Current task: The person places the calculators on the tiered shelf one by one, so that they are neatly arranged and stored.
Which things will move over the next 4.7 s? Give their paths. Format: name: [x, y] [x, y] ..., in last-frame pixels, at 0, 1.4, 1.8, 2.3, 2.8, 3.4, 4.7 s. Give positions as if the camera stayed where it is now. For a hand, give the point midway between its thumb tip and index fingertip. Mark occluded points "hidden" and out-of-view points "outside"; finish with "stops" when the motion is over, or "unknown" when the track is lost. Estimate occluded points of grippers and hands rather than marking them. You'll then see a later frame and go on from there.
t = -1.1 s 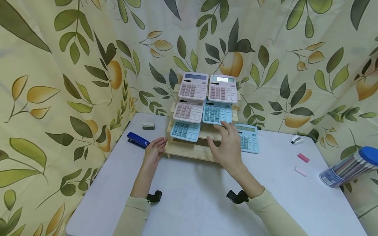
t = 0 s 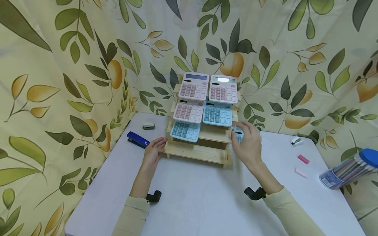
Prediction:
right hand: [241, 129] [251, 132] [249, 133] [247, 137] stops

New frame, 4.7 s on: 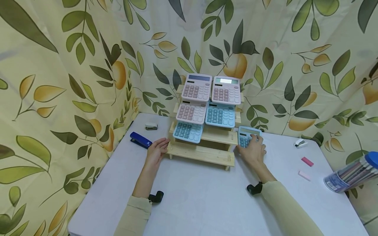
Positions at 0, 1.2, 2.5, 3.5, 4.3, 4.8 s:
light blue calculator: [250, 140] [253, 137] [256, 134] [250, 142] [231, 143] [221, 143]
right hand: [252, 140] [254, 138] [258, 138] [254, 145] [236, 146] [225, 145]

